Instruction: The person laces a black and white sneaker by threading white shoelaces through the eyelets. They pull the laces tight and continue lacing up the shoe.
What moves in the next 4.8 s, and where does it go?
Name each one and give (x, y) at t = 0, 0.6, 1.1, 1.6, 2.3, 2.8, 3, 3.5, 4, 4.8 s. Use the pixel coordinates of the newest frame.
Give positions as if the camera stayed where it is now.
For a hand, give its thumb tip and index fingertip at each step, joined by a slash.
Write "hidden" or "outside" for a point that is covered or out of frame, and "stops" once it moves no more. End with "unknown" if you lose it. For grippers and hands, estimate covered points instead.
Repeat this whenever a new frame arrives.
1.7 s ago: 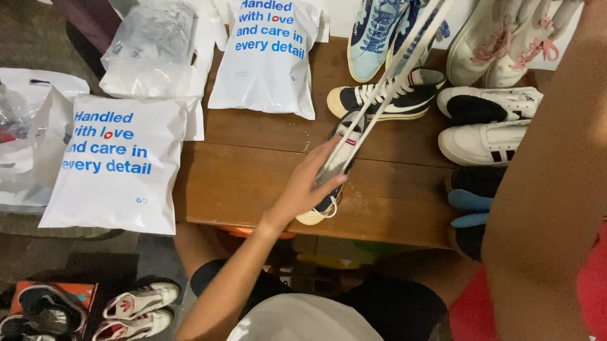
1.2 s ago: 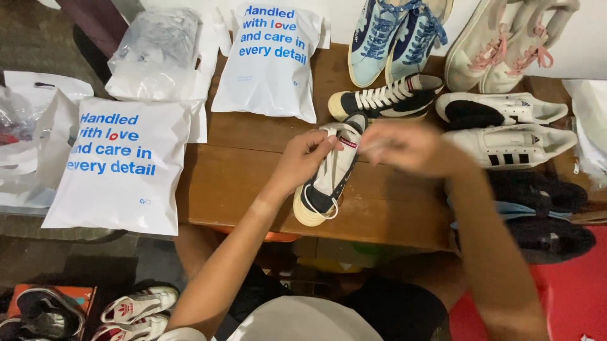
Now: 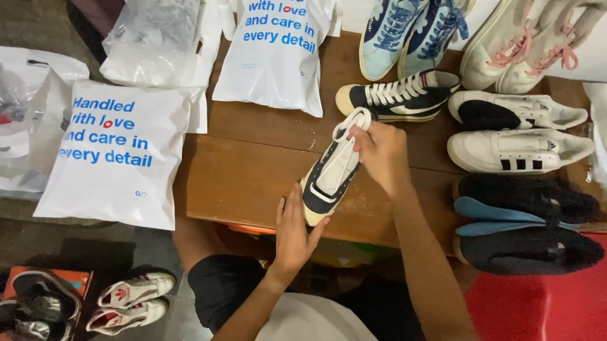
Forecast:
left hand: (329, 217)/(300, 184) (333, 202)/(310, 177) (331, 202)/(310, 178) (330, 201)/(310, 176) (328, 201)/(312, 177) (329, 197)/(316, 175) (327, 196)/(317, 176) (324, 198)/(318, 180) (343, 194)/(318, 165) (325, 191)/(317, 169)
right hand: (355, 129)/(354, 150) (352, 134)/(357, 152) (365, 123)/(364, 133) (367, 123)/(365, 127) (363, 118)/(361, 123) (360, 121)/(355, 124) (364, 119)/(359, 123) (364, 116)/(362, 127) (354, 112)/(351, 118) (354, 107)/(352, 125)

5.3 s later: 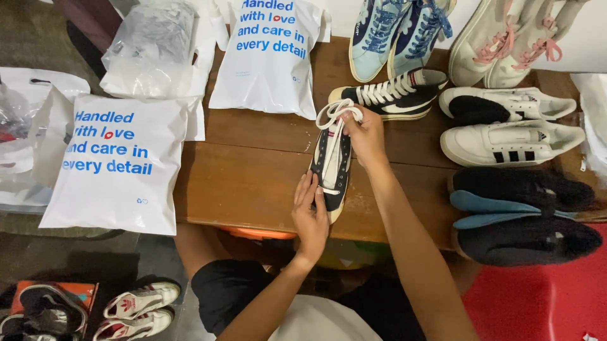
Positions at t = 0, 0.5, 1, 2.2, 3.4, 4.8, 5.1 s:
white shoelace: (335, 129) (337, 131) (293, 186) (286, 180) (316, 176) (324, 182) (329, 184)
left hand: (319, 191)/(315, 174) (326, 183)/(319, 163) (301, 182)/(312, 183) (326, 192)/(324, 183) (325, 185)/(330, 162) (274, 182)/(291, 167) (260, 169)/(279, 152)
right hand: (345, 109)/(338, 120) (332, 123)/(333, 128) (253, 174)/(262, 170) (323, 183)/(315, 178) (346, 175)/(339, 160) (382, 196)/(376, 187) (424, 230)/(420, 214)

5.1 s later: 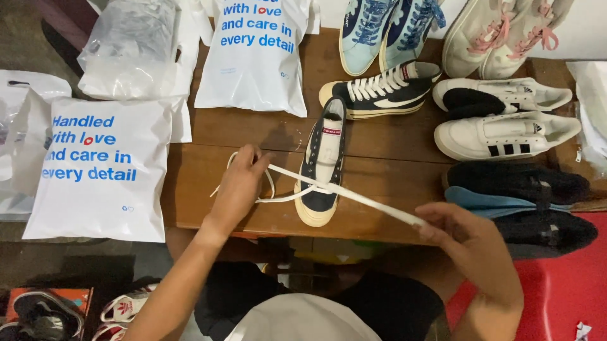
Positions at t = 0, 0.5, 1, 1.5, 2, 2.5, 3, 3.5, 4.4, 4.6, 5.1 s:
black and white sneaker: (322, 161) (322, 161) (322, 161) (324, 161) (323, 158) (320, 159) (322, 162) (324, 163) (314, 173) stops
white shoelace: (322, 187) (310, 211) (316, 190) (308, 185) (308, 187) (308, 185) (315, 188) (334, 185) (350, 188) (321, 189) (314, 196)
left hand: (251, 173)/(270, 155) (266, 168)/(275, 157) (297, 180)/(298, 174) (302, 179)/(300, 175) (313, 180)/(316, 166) (300, 179)/(319, 162) (306, 183)/(321, 172) (311, 184)/(320, 174) (296, 193)/(304, 186) (304, 196)/(309, 187) (313, 193)/(308, 194)
right hand: (420, 233)/(416, 217) (383, 301)/(371, 283) (395, 217)/(395, 201) (322, 177)/(322, 179) (320, 180)/(319, 180) (327, 178)/(325, 181) (335, 172)/(334, 178) (417, 182)/(408, 171) (563, 167)/(551, 163) (453, 182)/(451, 166) (327, 198)/(321, 191)

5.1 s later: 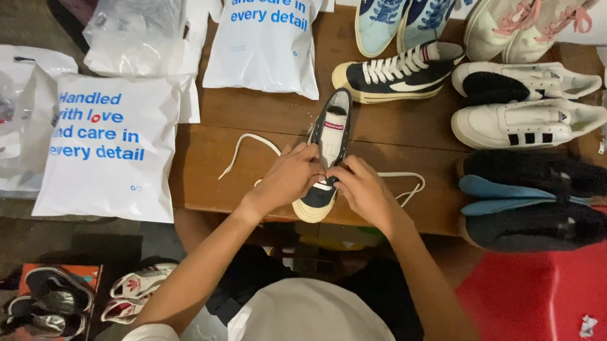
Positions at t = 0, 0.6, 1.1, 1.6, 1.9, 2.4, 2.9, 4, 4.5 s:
left hand: (321, 178)/(316, 179) (323, 182)/(321, 184) (322, 181)/(319, 179) (322, 181)/(318, 177) (309, 176)/(314, 167) (306, 175)/(312, 170) (306, 173)/(307, 173) (312, 166)/(322, 166) (322, 171)/(323, 168)
right hand: (336, 183)/(330, 177) (335, 183)/(329, 179) (331, 188)/(326, 177) (330, 192)/(329, 188) (331, 189)/(328, 186) (324, 179)/(324, 175) (322, 179)/(320, 182) (354, 181)/(353, 183) (365, 159)/(361, 165)

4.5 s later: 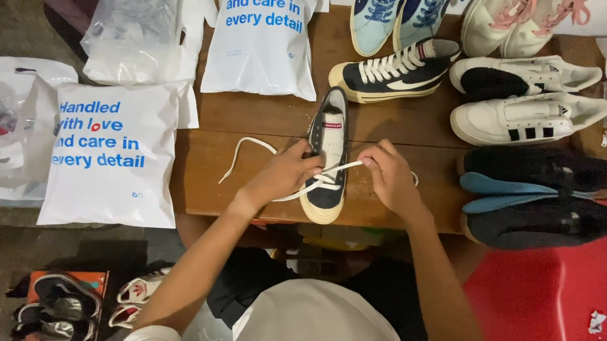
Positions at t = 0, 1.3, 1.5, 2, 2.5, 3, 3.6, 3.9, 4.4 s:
left hand: (321, 173)/(322, 170) (318, 174)/(321, 171) (315, 176)/(324, 172) (321, 175)/(329, 171) (320, 177)/(326, 178) (325, 179)/(322, 182) (310, 195)/(310, 177) (307, 207)/(304, 189) (304, 204)/(303, 196)
right hand: (364, 160)/(360, 167) (355, 175)/(356, 177) (354, 173)/(355, 174) (356, 169)/(354, 170) (361, 165)/(356, 167) (360, 166)/(355, 170) (370, 171)/(366, 163) (378, 190)/(392, 167) (357, 153)/(359, 148)

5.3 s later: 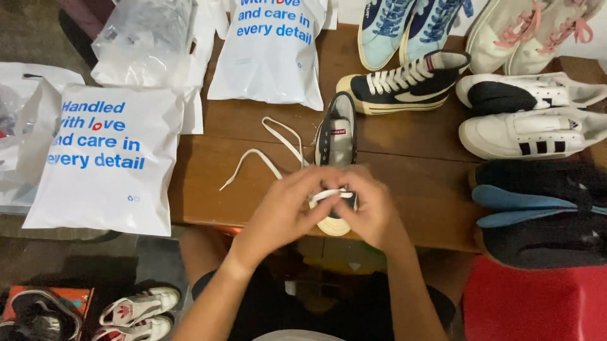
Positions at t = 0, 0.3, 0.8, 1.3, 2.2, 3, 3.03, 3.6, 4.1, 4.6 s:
white shoelace: (324, 195) (365, 190) (404, 195) (368, 190) (310, 189) (333, 192) (337, 192) (344, 194) (348, 194) (341, 189)
left hand: (333, 194)/(339, 182) (353, 178)/(381, 175) (343, 197)/(349, 198) (278, 187)/(281, 200) (221, 180)/(243, 207) (329, 186)/(333, 181) (332, 187)/(335, 182) (344, 185)/(338, 183) (341, 185)/(341, 179) (326, 177)/(335, 165)
right hand: (331, 198)/(330, 188) (389, 177)/(397, 176) (544, 195)/(546, 189) (564, 175)/(586, 162) (387, 185)/(381, 175) (359, 186)/(364, 180) (359, 187)/(363, 180) (358, 184)/(362, 184) (350, 185)/(351, 178) (353, 187)/(349, 183)

